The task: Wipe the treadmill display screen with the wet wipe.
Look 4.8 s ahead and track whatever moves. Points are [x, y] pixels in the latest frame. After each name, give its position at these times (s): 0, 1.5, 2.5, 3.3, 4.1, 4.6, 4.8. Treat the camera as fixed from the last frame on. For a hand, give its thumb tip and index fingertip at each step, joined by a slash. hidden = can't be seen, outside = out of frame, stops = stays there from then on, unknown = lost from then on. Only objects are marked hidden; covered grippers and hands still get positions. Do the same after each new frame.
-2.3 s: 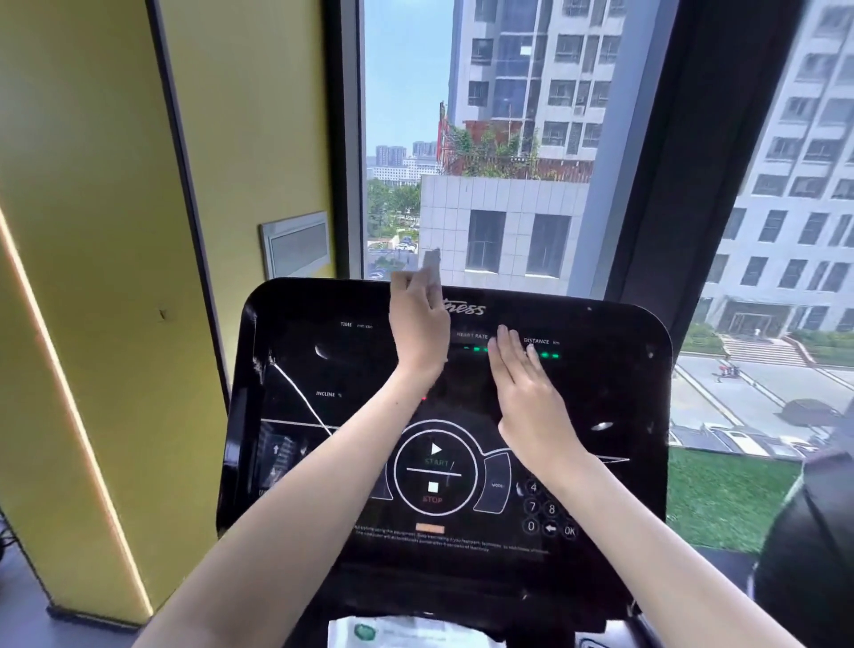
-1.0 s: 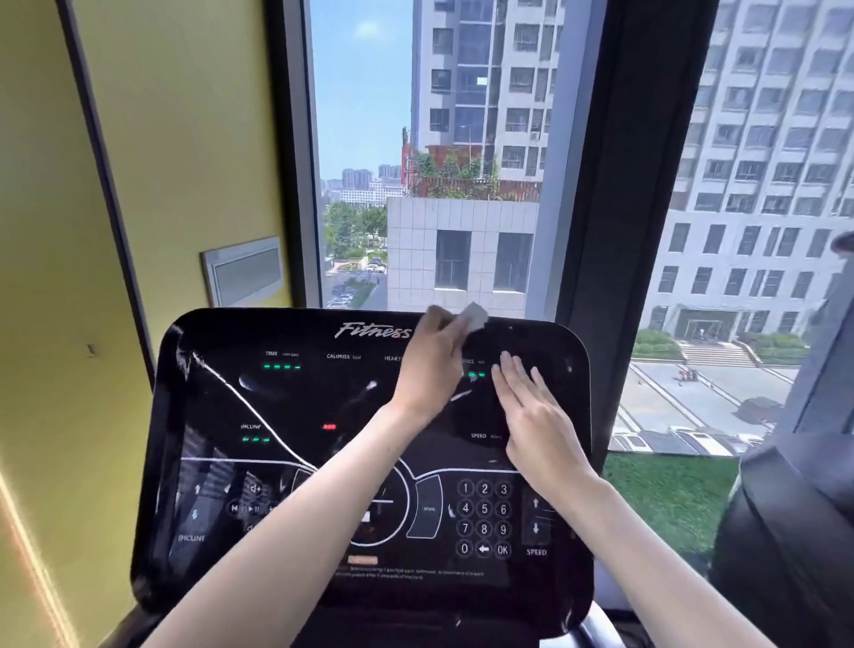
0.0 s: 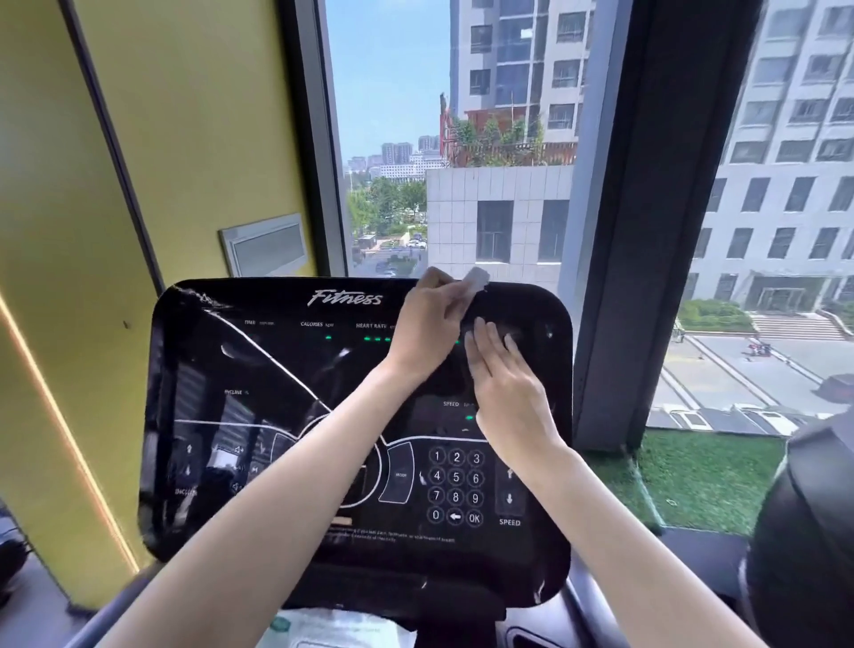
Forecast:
white folded wet wipe: [475, 281] [550, 290] [577, 313] [572, 363] [579, 403] [572, 354] [590, 441]
left hand: [464, 290]/[468, 284] [540, 299]/[550, 287] [565, 322]/[574, 321] [539, 363]/[586, 358] [556, 401]/[590, 397] [537, 370]/[575, 359] [552, 424]/[595, 434]
right hand: [497, 414]/[481, 344] [567, 421]/[544, 355] [588, 435]/[565, 367] [589, 518]/[556, 437] [588, 511]/[564, 436] [592, 533]/[561, 454] [589, 533]/[560, 456]

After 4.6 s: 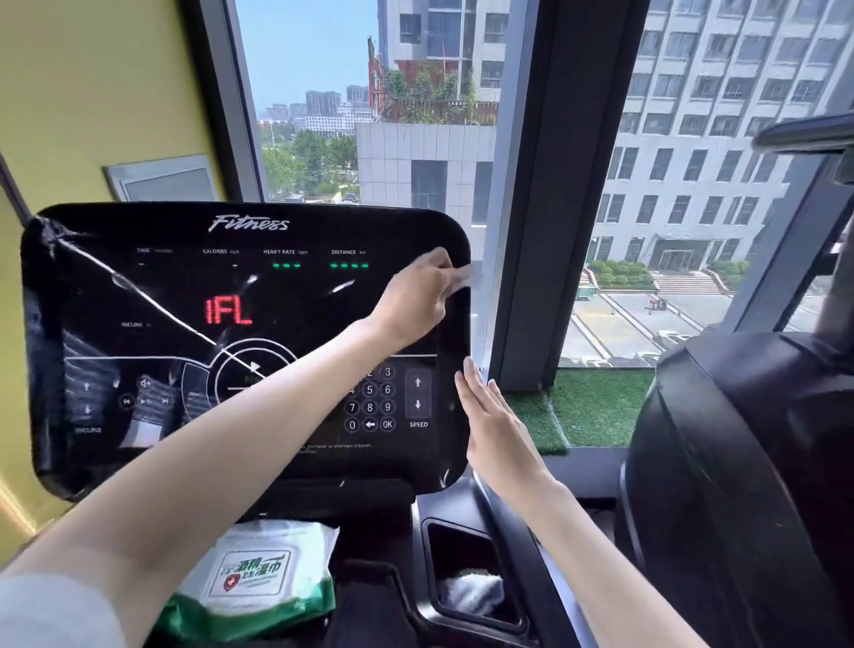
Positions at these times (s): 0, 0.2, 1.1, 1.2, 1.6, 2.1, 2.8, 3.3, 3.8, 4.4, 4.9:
white folded wet wipe: [468, 274] [483, 348] [474, 285] [475, 316] [470, 331] [477, 412] [474, 357] [483, 418] [471, 466] [468, 492] [452, 490]
left hand: [438, 289]/[472, 279] [452, 336]/[488, 343] [441, 294]/[459, 298] [452, 322]/[463, 325] [445, 342]/[465, 338] [433, 404]/[474, 406] [443, 365]/[468, 359] [443, 418]/[473, 417] [439, 462]/[455, 466] [437, 480]/[446, 485] [412, 485]/[445, 491]
right hand: [486, 426]/[460, 363] [483, 426]/[459, 364] [499, 436]/[463, 368] [497, 448]/[468, 380] [495, 498]/[468, 433] [492, 502]/[469, 439] [490, 507]/[466, 442] [484, 496]/[473, 432] [501, 435]/[495, 422] [490, 438]/[486, 424] [488, 440]/[486, 423]

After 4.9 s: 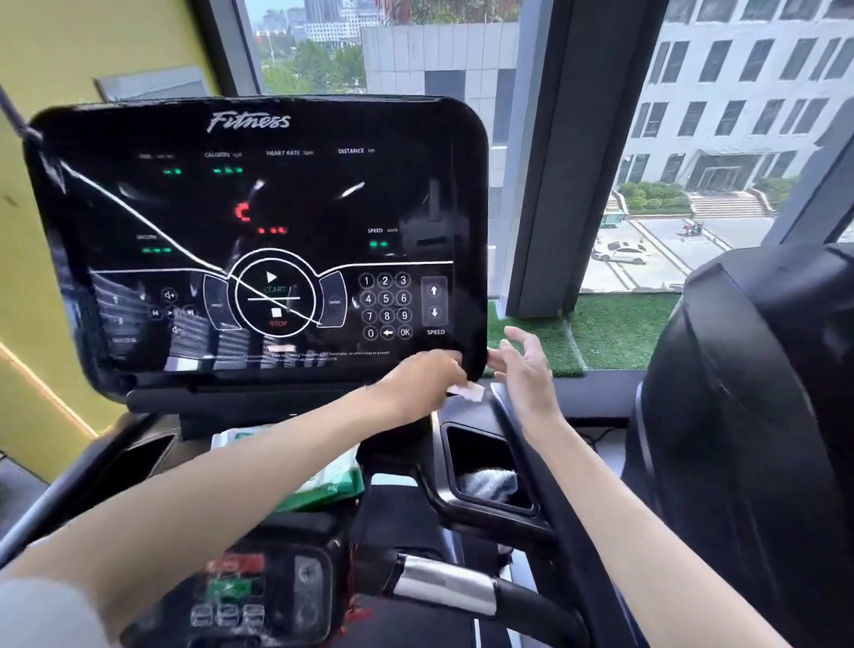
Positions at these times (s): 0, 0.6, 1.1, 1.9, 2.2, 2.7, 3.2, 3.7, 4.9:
white folded wet wipe: [468, 391] [399, 376] [461, 390] [444, 390] [388, 377] [243, 384] [134, 385] [42, 373] [102, 153]
left hand: [429, 387]/[461, 393] [355, 381]/[386, 387] [444, 395]/[455, 397] [423, 375]/[436, 380] [344, 379]/[375, 381] [198, 380]/[240, 385] [82, 393]/[129, 382] [17, 369]/[40, 373] [93, 166]/[97, 148]
right hand: [503, 345]/[502, 329] [493, 358]/[494, 336] [491, 346]/[497, 331] [488, 373]/[492, 348] [426, 395]/[421, 357] [258, 397]/[253, 366] [194, 405]/[186, 374] [135, 359]/[132, 338] [242, 265]/[203, 206]

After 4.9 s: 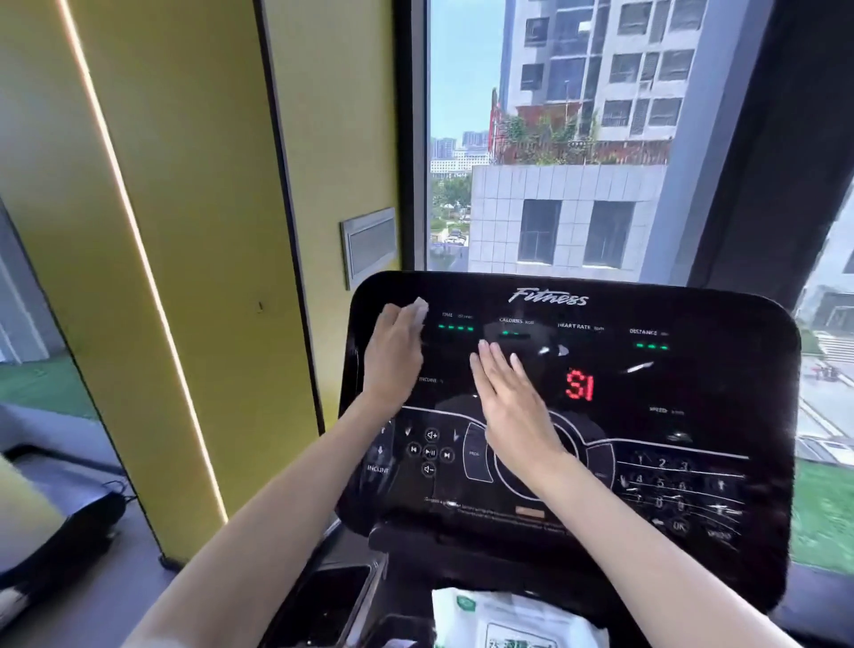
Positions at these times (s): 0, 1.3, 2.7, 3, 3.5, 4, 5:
white folded wet wipe: [419, 310] [432, 313] [453, 303] [468, 310] [459, 303] [530, 330] [524, 304]
left hand: [411, 320]/[415, 305] [419, 333]/[433, 313] [444, 330]/[455, 297] [457, 337]/[469, 300] [453, 320]/[457, 295] [507, 340]/[531, 317] [508, 325]/[525, 300]
right hand: [509, 419]/[485, 361] [494, 391]/[484, 351] [510, 408]/[479, 346] [572, 427]/[563, 354] [598, 449]/[578, 378] stops

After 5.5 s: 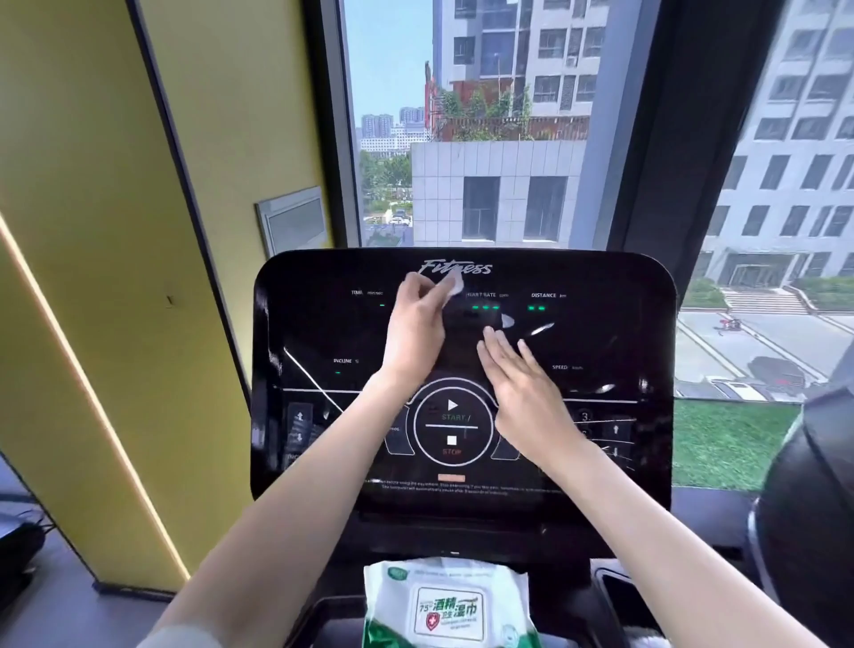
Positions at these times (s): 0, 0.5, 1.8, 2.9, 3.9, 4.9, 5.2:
white folded wet wipe: [454, 282] [507, 313] [498, 280] [596, 306] [620, 299] [645, 382] [617, 365]
left hand: [432, 303]/[450, 277] [475, 327]/[506, 300] [487, 316]/[495, 275] [561, 338]/[590, 302] [584, 321]/[623, 294] [603, 400]/[651, 371] [588, 392]/[626, 356]
right hand: [515, 399]/[488, 340] [598, 426]/[571, 359] [571, 411]/[567, 351] [632, 433]/[612, 365] [628, 432]/[609, 363] [660, 470]/[643, 418] [656, 465]/[642, 414]

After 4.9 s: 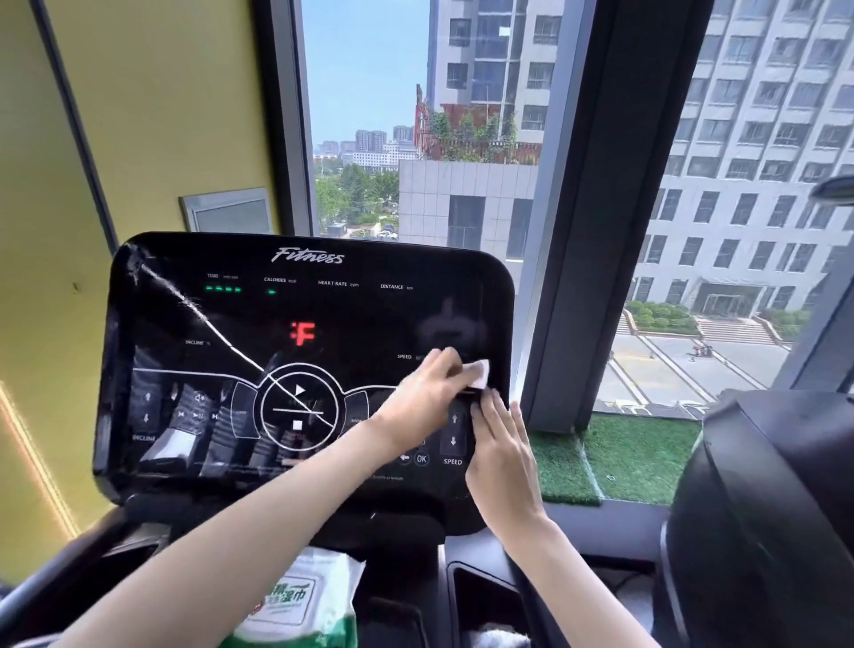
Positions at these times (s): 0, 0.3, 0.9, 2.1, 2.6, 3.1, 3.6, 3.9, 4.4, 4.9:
white folded wet wipe: [478, 374] [455, 357] [382, 334] [351, 359] [231, 303] [169, 315] [137, 334] [144, 335] [214, 345] [275, 367]
left hand: [442, 390]/[481, 363] [429, 383]/[461, 349] [371, 361]/[386, 329] [316, 373]/[353, 345] [214, 328]/[227, 296] [155, 354]/[170, 306] [133, 370]/[132, 321] [141, 375]/[137, 325] [195, 379]/[210, 333] [252, 390]/[275, 351]
right hand: [492, 460]/[481, 410] [486, 455]/[478, 405] [471, 467]/[467, 406] [381, 441]/[373, 382] [327, 421]/[309, 360] [290, 425]/[276, 364] [290, 422]/[283, 371] [288, 421]/[281, 370] [307, 435]/[281, 374] [342, 468]/[336, 401]

